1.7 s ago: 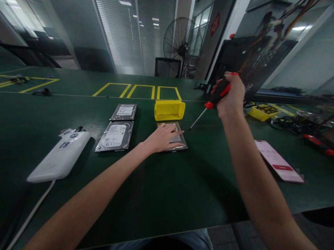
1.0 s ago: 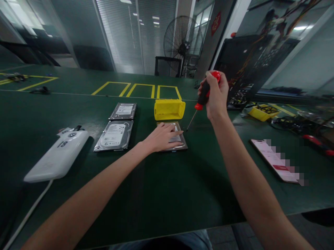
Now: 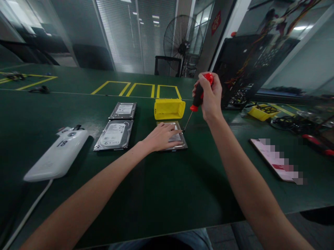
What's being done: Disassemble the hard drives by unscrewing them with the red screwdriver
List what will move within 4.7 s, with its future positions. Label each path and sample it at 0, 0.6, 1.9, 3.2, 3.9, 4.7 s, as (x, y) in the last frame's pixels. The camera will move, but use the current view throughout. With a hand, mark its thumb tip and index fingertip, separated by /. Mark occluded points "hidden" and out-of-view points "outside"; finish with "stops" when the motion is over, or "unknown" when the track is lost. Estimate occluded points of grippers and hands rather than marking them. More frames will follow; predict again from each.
right hand: (201, 75)/(200, 78) (198, 77)/(198, 79) (195, 79)/(194, 79) (194, 80)/(192, 79) (191, 82)/(193, 80) (188, 84)/(190, 82)

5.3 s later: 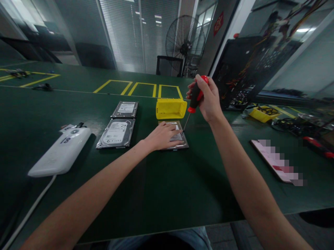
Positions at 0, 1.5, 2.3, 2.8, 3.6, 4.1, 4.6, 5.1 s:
left hand: (181, 142)/(181, 132) (180, 142)/(181, 132) (186, 133)/(182, 132) (187, 131)/(183, 132) (189, 135)/(183, 132) (193, 142)/(183, 132) stops
right hand: (198, 78)/(194, 83) (198, 75)/(194, 84) (204, 73)/(193, 83) (210, 73)/(197, 83) (206, 75)/(199, 82) (211, 70)/(195, 82) (195, 79)/(195, 84) (198, 76)/(191, 84)

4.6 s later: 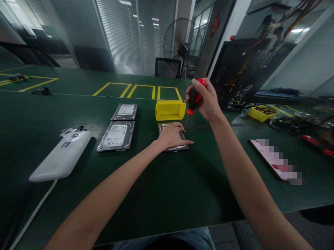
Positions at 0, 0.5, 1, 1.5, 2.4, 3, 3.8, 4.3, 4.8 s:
right hand: (194, 82)/(193, 87) (196, 79)/(190, 86) (194, 79)/(189, 85) (190, 83)/(190, 86) (204, 74)/(193, 84) (195, 80)/(195, 84) (192, 82)/(195, 84) (205, 69)/(188, 84) (196, 77)/(195, 88)

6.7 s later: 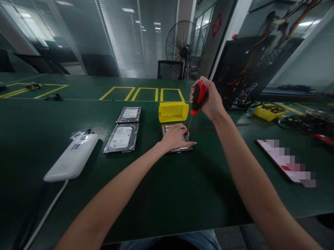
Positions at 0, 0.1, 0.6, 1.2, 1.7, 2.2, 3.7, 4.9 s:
right hand: (203, 73)/(193, 89) (203, 75)/(194, 88) (196, 81)/(197, 88) (209, 73)/(193, 87) (195, 84)/(195, 87) (206, 76)/(197, 88) (206, 75)/(194, 87) (197, 80)/(196, 86)

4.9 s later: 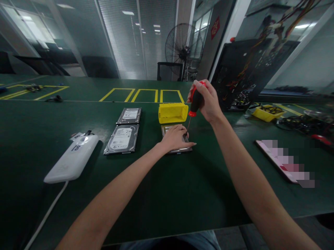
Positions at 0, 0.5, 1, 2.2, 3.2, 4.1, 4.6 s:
left hand: (195, 145)/(185, 138) (195, 145)/(185, 137) (195, 145)/(185, 139) (187, 128)/(186, 123) (171, 116)/(169, 122) (171, 117)/(169, 123) (173, 118)/(171, 124)

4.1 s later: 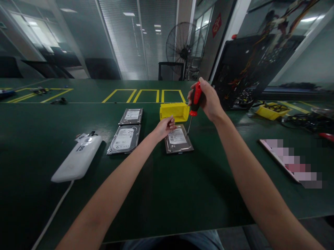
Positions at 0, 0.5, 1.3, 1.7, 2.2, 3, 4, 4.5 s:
left hand: (172, 116)/(170, 122) (174, 117)/(172, 123) (178, 120)/(176, 128) (178, 120)/(176, 128) (178, 120)/(176, 128) (181, 124)/(179, 132) stops
right hand: (201, 79)/(189, 88) (193, 83)/(193, 86) (194, 83)/(194, 92) stops

